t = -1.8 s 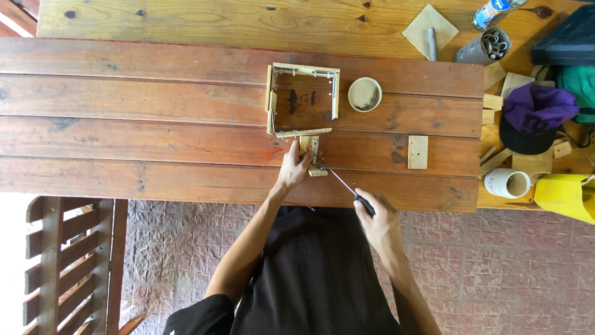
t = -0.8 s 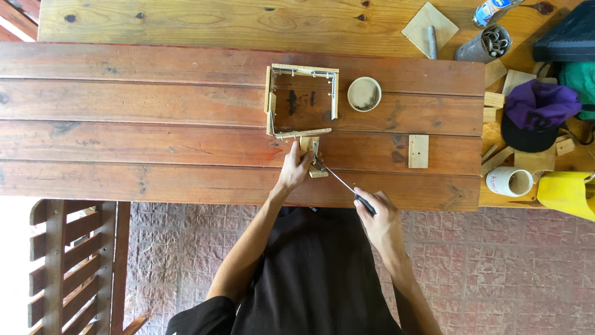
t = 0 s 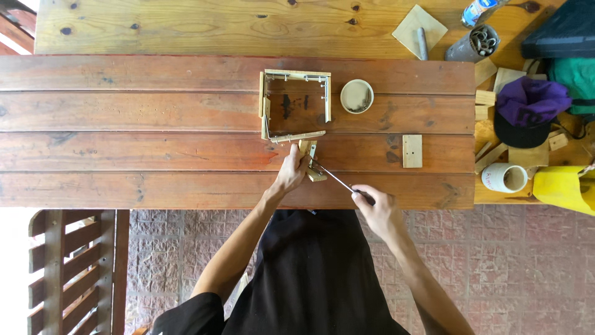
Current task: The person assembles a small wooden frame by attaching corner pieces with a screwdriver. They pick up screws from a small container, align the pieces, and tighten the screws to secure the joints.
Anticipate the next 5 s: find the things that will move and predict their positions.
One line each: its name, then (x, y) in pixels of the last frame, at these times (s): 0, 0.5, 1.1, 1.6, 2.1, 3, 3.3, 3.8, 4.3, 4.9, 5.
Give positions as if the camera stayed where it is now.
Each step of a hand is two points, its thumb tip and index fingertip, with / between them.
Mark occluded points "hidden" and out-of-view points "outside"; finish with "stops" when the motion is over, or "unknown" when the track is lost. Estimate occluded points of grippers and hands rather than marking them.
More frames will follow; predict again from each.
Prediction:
right hand: (354, 194)/(351, 187) (348, 196)/(344, 191) (350, 199)/(343, 196) (346, 201)/(345, 200) (344, 206)/(346, 195) (345, 198)/(348, 192) (348, 195)/(343, 194) (352, 191)/(349, 190) (354, 194)/(352, 191) (353, 198)/(351, 188) (346, 192)/(344, 192)

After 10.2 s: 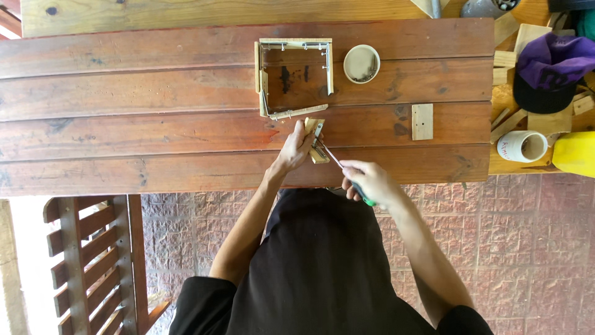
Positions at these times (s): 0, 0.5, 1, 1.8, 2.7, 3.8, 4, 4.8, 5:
screwdriver with black and green handle: (347, 173) (361, 174) (401, 172) (397, 152) (360, 145) stops
small wooden corner piece with metal bracket: (316, 140) (317, 142) (313, 142) (314, 143) (316, 146) (346, 131) (342, 123) (326, 123) (327, 123)
long L-shaped wooden corner piece: (278, 112) (278, 112) (278, 112) (278, 112) (278, 112) (276, 115) (273, 123) (275, 136) (275, 136)
left hand: (312, 135)/(308, 131) (312, 135)/(310, 131) (308, 137)/(305, 131) (312, 138)/(306, 138) (304, 143)/(311, 142) (271, 106)/(259, 101) (268, 114)/(251, 102) (269, 124)/(261, 114) (267, 124)/(263, 121)
right hand: (347, 171)/(344, 165) (359, 168)/(347, 164) (373, 175)/(359, 170) (376, 166)/(379, 152) (309, 172)/(334, 147) (350, 121)/(361, 118) (348, 114)/(361, 111) (330, 118)/(336, 112) (339, 120)/(339, 115)

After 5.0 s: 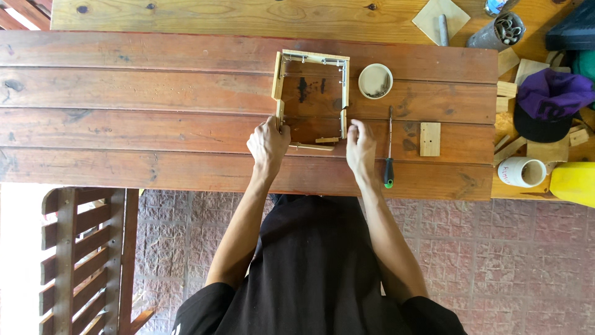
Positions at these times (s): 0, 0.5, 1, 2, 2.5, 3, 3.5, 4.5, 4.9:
small wooden corner piece with metal bracket: (339, 134) (341, 132) (342, 134) (346, 138) (348, 144) (348, 145) (348, 137) (338, 134) (339, 133)
left hand: (283, 130)/(279, 127) (284, 124)/(278, 111) (285, 125)/(281, 115) (280, 131)/(276, 124) (281, 130)/(276, 116) (280, 131)/(276, 122) (277, 132)/(275, 122) (288, 128)/(271, 99) (289, 127)/(278, 100)
right hand: (352, 132)/(351, 127) (345, 131)/(353, 129) (344, 127)/(354, 125) (341, 154)/(361, 146) (349, 173)/(352, 141) (320, 157)/(358, 131) (347, 142)/(359, 133) (340, 129)/(351, 123) (340, 130)/(353, 121)

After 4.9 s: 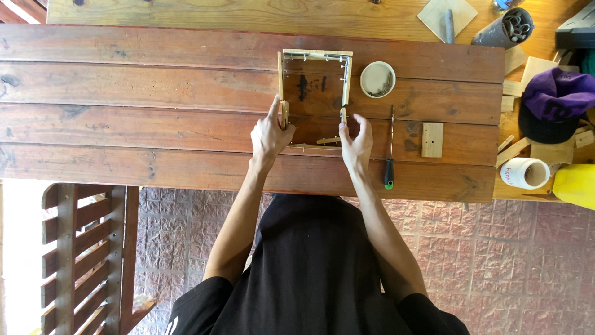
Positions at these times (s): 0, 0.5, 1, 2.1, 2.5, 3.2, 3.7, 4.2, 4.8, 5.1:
left hand: (288, 127)/(277, 98) (287, 127)/(277, 101) (287, 126)/(277, 99) (287, 126)/(277, 106) (291, 138)/(274, 115) (297, 150)/(277, 121) (296, 150)/(276, 122) (295, 154)/(275, 125) stops
right hand: (340, 130)/(353, 121) (340, 129)/(351, 121) (340, 127)/(350, 118) (339, 125)/(351, 119) (345, 120)/(355, 115) (339, 129)/(352, 116) (339, 128)/(350, 117) (354, 135)/(354, 127) stops

